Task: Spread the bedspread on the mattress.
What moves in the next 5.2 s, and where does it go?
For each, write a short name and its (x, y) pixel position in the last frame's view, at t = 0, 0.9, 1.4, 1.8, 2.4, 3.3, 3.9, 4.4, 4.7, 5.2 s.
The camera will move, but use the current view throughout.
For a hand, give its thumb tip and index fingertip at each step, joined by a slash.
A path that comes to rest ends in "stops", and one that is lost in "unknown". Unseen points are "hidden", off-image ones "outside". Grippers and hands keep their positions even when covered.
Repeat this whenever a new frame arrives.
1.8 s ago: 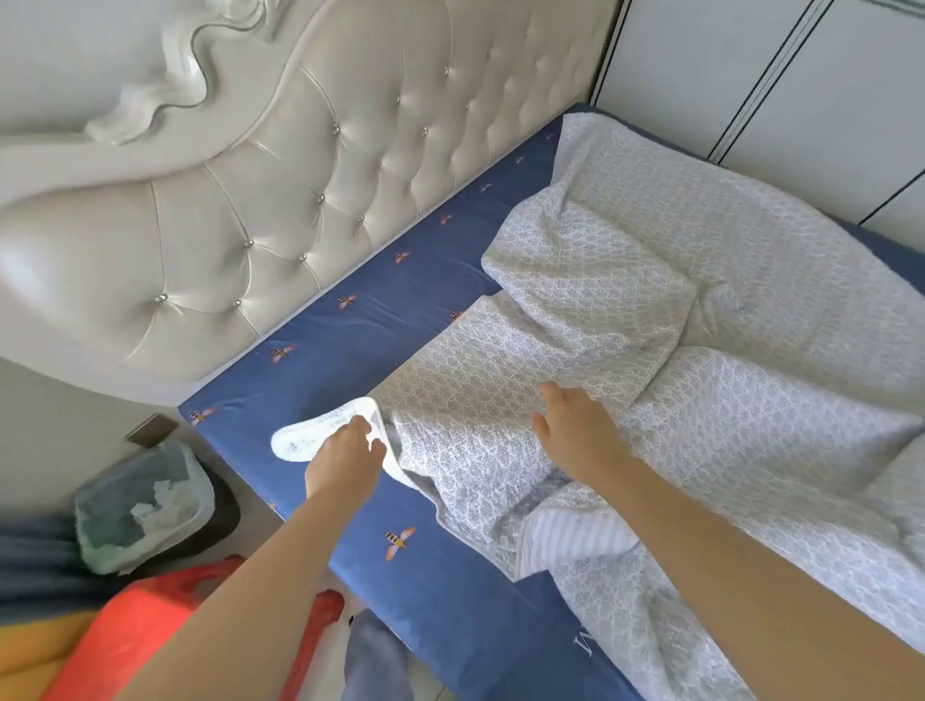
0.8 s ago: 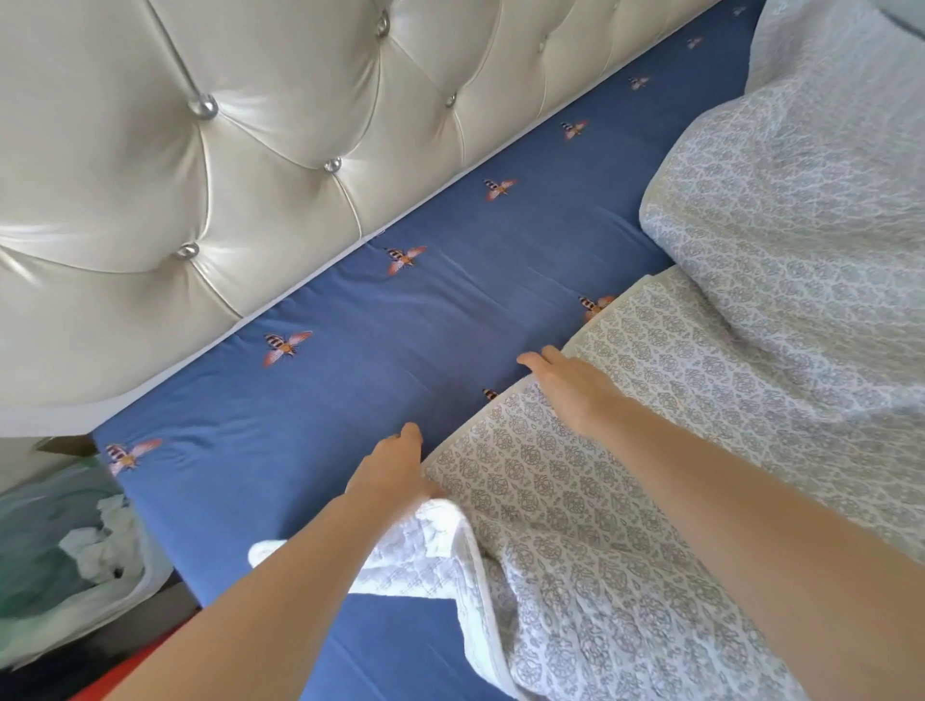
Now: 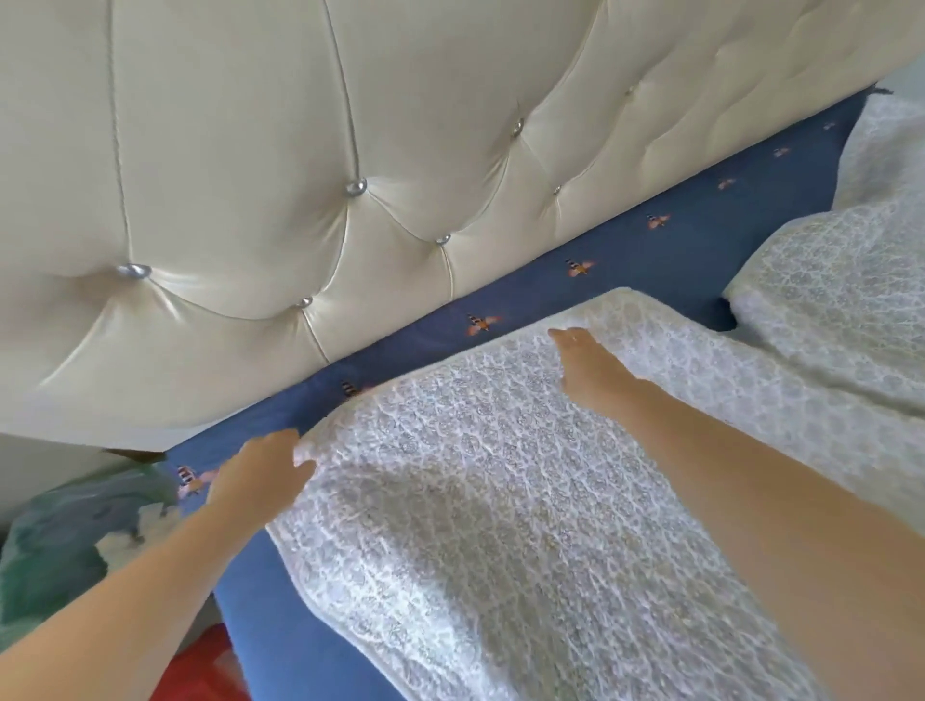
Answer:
grey patterned quilted bedspread: (593, 484) (464, 483) (432, 484) (442, 482) (455, 480) (434, 415) (398, 441) (386, 441) (379, 438) (428, 482)
left hand: (305, 453)/(291, 443) (151, 455)/(147, 489) (155, 460)/(157, 474) (170, 489)/(149, 475) (286, 461)/(248, 413) (281, 462)/(240, 413) (169, 492)/(144, 478) (167, 461)/(160, 484) (161, 445)/(152, 452) (170, 493)/(176, 505)
right hand: (581, 374)/(556, 325) (466, 321)/(474, 309) (453, 309)/(455, 324) (456, 348)/(449, 308) (412, 355)/(426, 311) (309, 425)/(317, 369) (249, 470)/(257, 400) (242, 473)/(252, 400) (239, 473)/(249, 396) (259, 515)/(274, 506)

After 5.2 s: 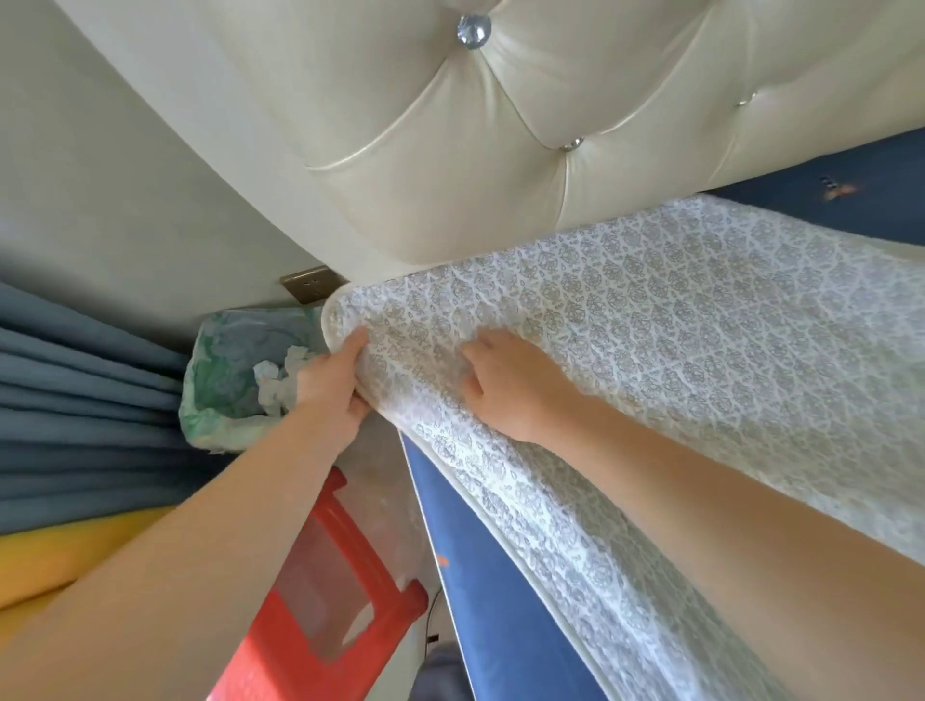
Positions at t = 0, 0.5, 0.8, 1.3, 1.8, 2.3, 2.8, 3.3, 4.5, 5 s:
grey patterned quilted bedspread: (694, 376) (849, 557) (875, 613) (857, 608) outside outside outside outside outside outside
left hand: (373, 328)/(370, 342) (430, 515)/(430, 517) (423, 517)/(414, 526) (434, 600)/(425, 605) outside outside outside outside outside outside
right hand: (464, 369)/(470, 366) (565, 661)/(577, 633) outside outside outside outside outside outside outside outside

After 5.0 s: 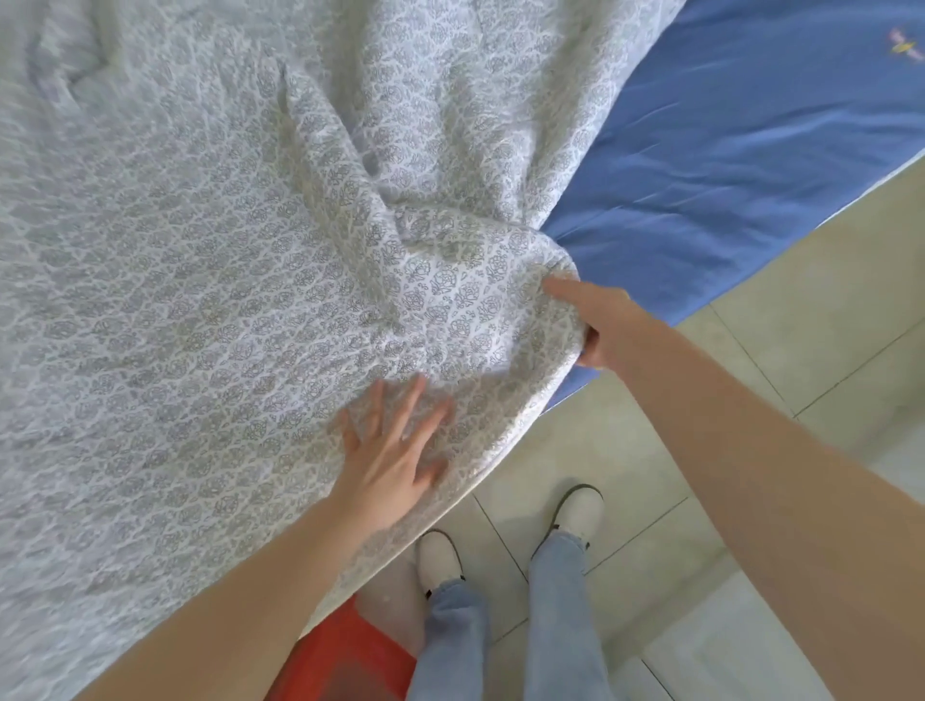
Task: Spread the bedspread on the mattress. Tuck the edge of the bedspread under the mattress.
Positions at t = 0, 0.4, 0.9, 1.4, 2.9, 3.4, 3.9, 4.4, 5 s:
grey patterned quilted bedspread: (260, 275) (308, 237) (360, 160) (326, 155) (465, 158) (475, 155) (510, 157) (569, 64) (560, 38)
left hand: (445, 461)/(447, 394) (459, 486)/(452, 423) (546, 226)/(468, 252) (425, 299)/(419, 318) (541, 417)/(565, 367) (617, 347)/(601, 345) (600, 341)/(591, 308) (780, 73)/(677, 51) (577, 233)/(578, 217)
right hand: (538, 281)/(547, 294) (623, 354)/(619, 354) (567, 338)/(557, 315) (509, 290)/(539, 306) (708, 184)/(663, 197) (763, 224)/(739, 219) (779, 290)/(771, 292) (739, 194)/(725, 245) (818, 178)/(811, 186)

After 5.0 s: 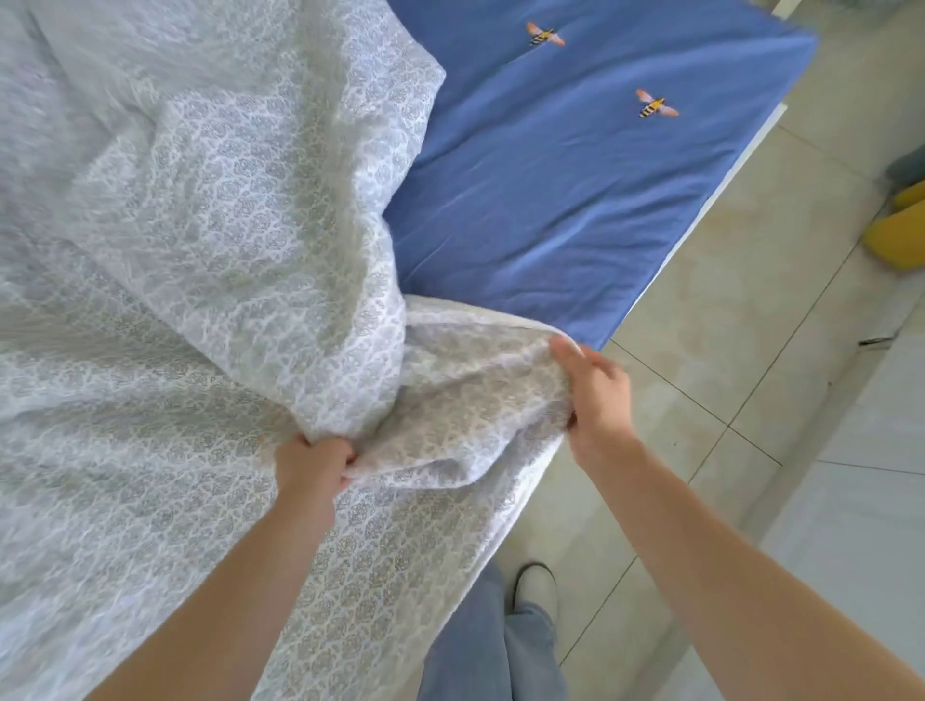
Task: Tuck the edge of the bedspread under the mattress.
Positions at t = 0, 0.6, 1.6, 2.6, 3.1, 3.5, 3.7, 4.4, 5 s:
grey patterned quilted bedspread: (217, 332) (239, 328) (357, 237) (373, 115) (416, 129) (441, 89) (422, 96) (469, 60) (516, 116)
left hand: (344, 459)/(341, 442) (377, 428)/(363, 431) (494, 367)/(484, 305) (494, 99)/(500, 89) (553, 148)/(539, 141) (566, 97)/(541, 157) (586, 111)/(500, 137) (568, 1)/outside (614, 225)/(612, 184)
right hand: (549, 345)/(544, 358) (459, 338)/(479, 328) (681, 245)/(671, 253) (667, 96)/(653, 104) (690, 140)/(693, 154) (638, 120)/(613, 143) (610, 185)/(570, 180) outside (735, 100)/(746, 104)

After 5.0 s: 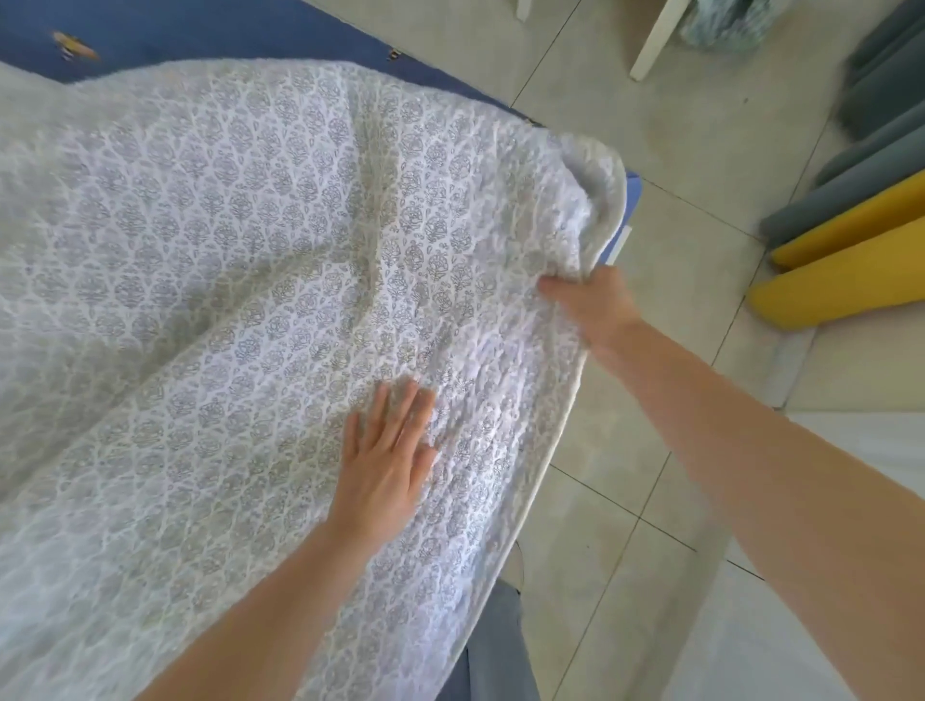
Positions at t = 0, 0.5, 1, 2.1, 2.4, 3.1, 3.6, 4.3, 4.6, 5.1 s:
grey patterned quilted bedspread: (275, 347) (290, 325) (319, 300) (389, 229) (382, 244) (416, 271) (375, 243) (342, 134) (401, 87) (430, 104)
left hand: (430, 444)/(424, 390) (431, 385)/(427, 351) (438, 258)/(354, 254) (482, 246)/(449, 212) (479, 261)/(449, 220) (406, 106)/(319, 187) (347, 149)/(330, 144) (489, 144)/(446, 118) (508, 156)/(474, 117) (519, 136)/(478, 106)
right hand: (545, 288)/(557, 295) (578, 237)/(594, 260) (581, 191)/(593, 197) (647, 30)/(638, 61) (647, 148)/(640, 131) (626, 201)/(630, 204) (470, 146)/(478, 153) (609, 36)/(600, 35) outside (697, 41)/(698, 34)

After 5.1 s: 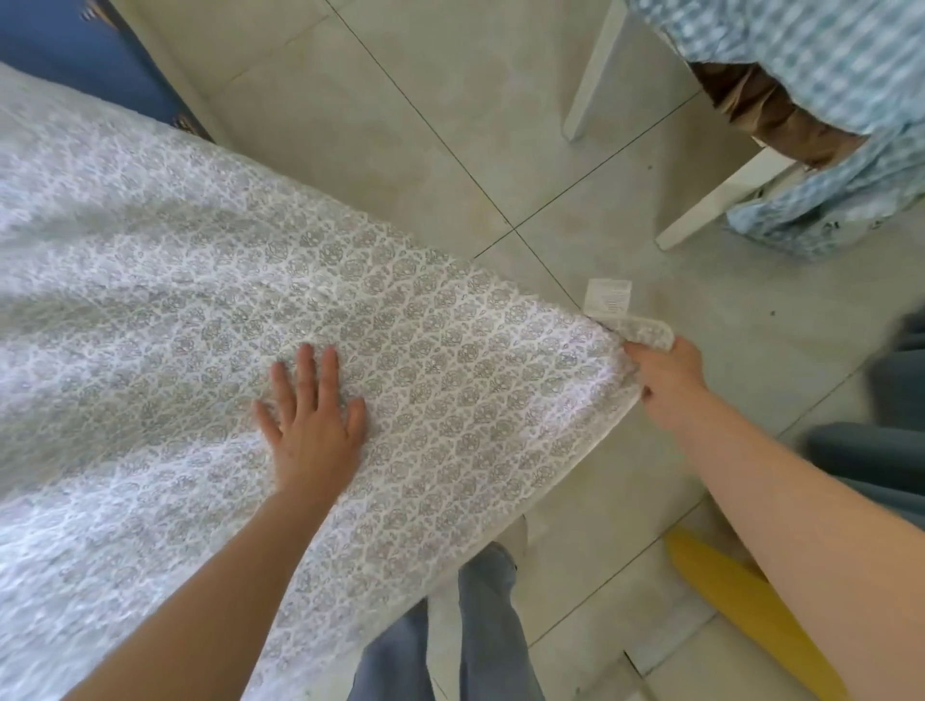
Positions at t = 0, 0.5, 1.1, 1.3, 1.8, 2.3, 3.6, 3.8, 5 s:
grey patterned quilted bedspread: (231, 361) (129, 366) (58, 367) (29, 366) (18, 356) (26, 324) (141, 421) (135, 420) (77, 313)
left hand: (354, 396)/(321, 349) (307, 384)/(277, 336) (166, 335)/(146, 346) (95, 280)/(125, 358) (102, 326)/(120, 338) (69, 263)/(84, 266) (367, 465)/(319, 441) (350, 446)/(305, 425) (254, 262)/(193, 249)
right hand: (615, 346)/(621, 339) (389, 290)/(417, 283) (192, 223)/(231, 210) (166, 181)/(174, 173) (214, 183)/(222, 180) (226, 110)/(229, 100) (430, 277)/(418, 272) (377, 248)/(387, 231) (270, 56)/(297, 130)

